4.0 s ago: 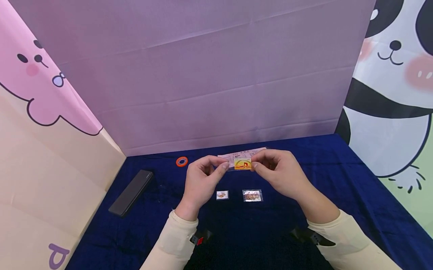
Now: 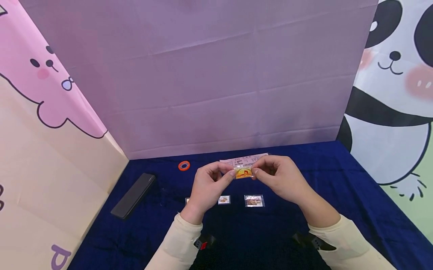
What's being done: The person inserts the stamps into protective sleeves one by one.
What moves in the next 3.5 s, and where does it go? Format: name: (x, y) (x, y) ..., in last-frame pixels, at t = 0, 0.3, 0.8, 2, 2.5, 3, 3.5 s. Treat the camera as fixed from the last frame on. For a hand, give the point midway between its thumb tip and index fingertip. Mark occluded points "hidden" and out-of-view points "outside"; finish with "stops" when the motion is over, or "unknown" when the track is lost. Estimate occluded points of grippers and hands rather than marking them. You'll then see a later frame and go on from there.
yellow-orange stamp: (244, 173) (245, 174) (254, 178) (275, 189) (281, 195) (284, 199) (285, 201)
clear plastic stamp sleeve: (244, 173) (245, 173) (254, 177) (275, 189) (281, 195) (284, 199) (285, 201)
left hand: (243, 170) (244, 172) (254, 175) (275, 184) (280, 190) (283, 194) (283, 195)
right hand: (259, 170) (261, 171) (277, 160) (297, 155) (300, 160) (300, 165) (298, 165)

